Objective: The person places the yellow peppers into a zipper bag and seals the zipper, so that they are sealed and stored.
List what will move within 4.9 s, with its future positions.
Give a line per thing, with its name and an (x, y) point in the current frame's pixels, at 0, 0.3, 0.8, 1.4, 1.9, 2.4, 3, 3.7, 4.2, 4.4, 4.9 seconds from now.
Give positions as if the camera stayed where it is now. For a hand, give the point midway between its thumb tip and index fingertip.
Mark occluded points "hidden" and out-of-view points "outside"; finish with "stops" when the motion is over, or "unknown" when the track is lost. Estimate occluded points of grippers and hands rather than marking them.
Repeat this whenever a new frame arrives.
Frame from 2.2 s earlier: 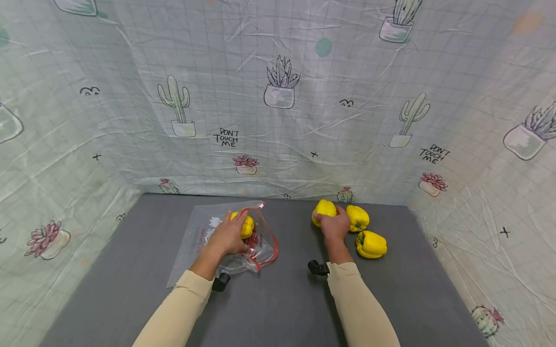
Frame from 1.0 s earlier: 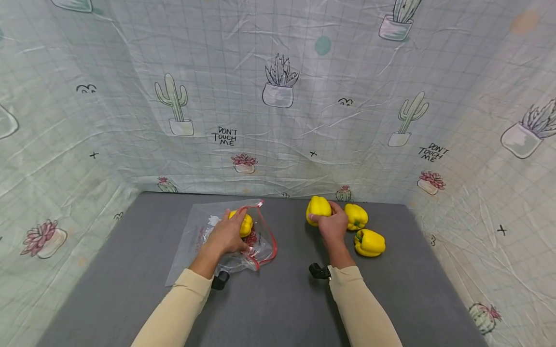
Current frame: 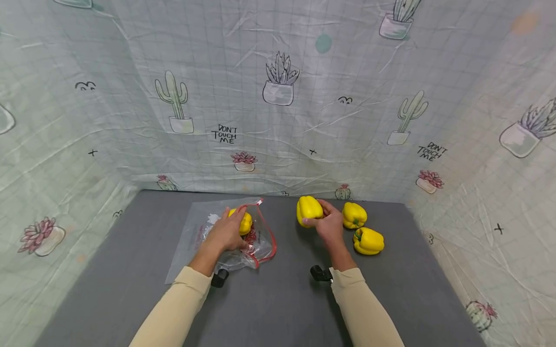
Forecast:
yellow bell pepper: (309, 211) (306, 212) (302, 212) (297, 216) (293, 220) (288, 222) (282, 226) (274, 228) (268, 229) (267, 230) (261, 233)
right hand: (308, 210) (307, 210) (303, 212) (298, 215) (293, 218) (288, 221) (282, 225) (273, 227) (266, 228) (265, 228) (259, 232)

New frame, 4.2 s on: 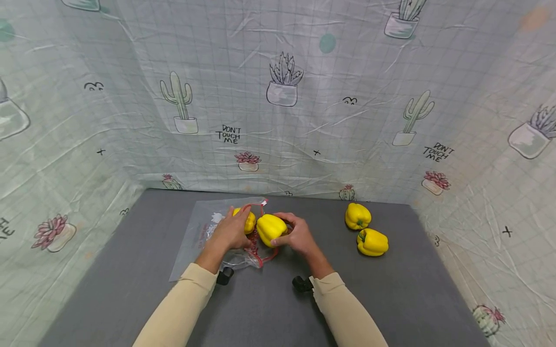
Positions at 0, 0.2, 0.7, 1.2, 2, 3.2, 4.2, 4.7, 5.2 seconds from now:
yellow bell pepper: (245, 220) (245, 220) (245, 220) (245, 220) (242, 215) (236, 212) (232, 210) (226, 210) (219, 210)
yellow bell pepper: (271, 229) (270, 230) (265, 233) (264, 233) (263, 233) (259, 231) (258, 224) (254, 219) (248, 216)
right hand: (269, 228) (268, 228) (263, 232) (262, 232) (261, 230) (257, 229) (260, 229) (257, 224) (252, 225)

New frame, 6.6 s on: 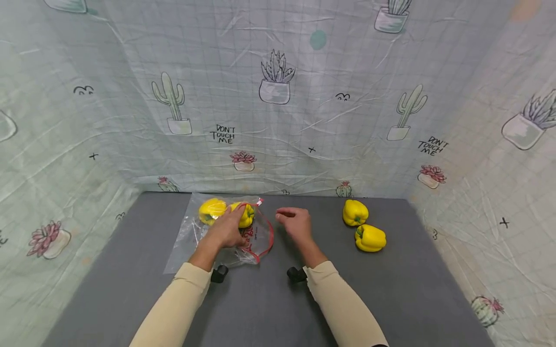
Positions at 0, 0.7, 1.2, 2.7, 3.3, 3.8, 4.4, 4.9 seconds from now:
yellow bell pepper: (355, 213) (355, 213) (355, 213) (351, 209) (346, 207) (344, 207) (341, 209) (339, 210)
right hand: (274, 214) (306, 200) (331, 198) (354, 214) (350, 207) (348, 206) (344, 208) (342, 209)

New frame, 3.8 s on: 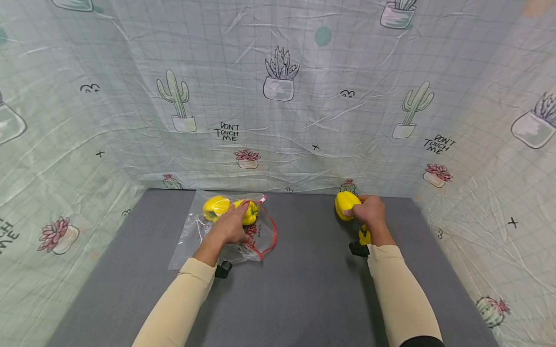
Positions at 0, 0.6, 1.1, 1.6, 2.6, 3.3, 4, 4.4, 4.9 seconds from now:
yellow bell pepper: (347, 205) (345, 207) (342, 208) (339, 209) (330, 211) (322, 214) (315, 218) (310, 220) (305, 222)
right hand: (352, 205) (348, 206) (346, 207) (342, 208) (333, 209) (325, 212) (318, 216) (311, 219) (306, 221)

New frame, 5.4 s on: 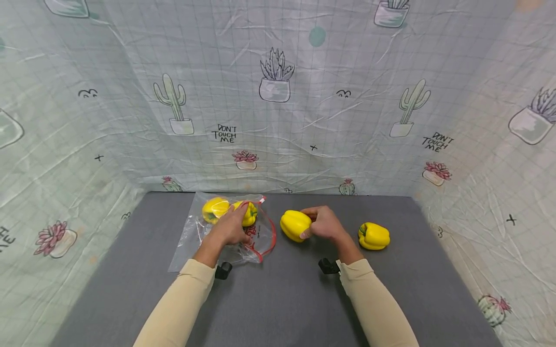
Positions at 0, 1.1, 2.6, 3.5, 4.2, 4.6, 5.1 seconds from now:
yellow bell pepper: (295, 226) (282, 229) (263, 231) (257, 233) (254, 233) stops
right hand: (298, 224) (285, 229) (264, 230) (260, 230) (256, 228) stops

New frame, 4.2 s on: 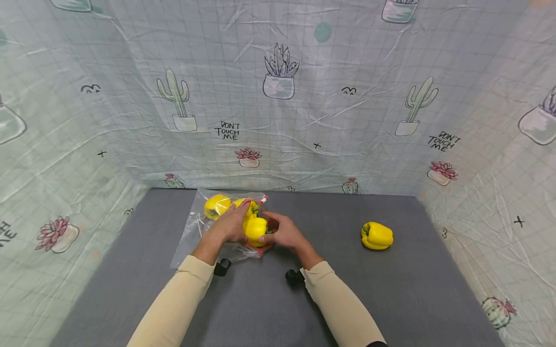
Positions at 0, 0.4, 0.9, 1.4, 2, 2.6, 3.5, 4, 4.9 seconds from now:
right hand: (258, 227) (257, 230) (256, 229) (255, 228) (252, 227) (250, 227) (301, 214) (330, 210) (367, 215)

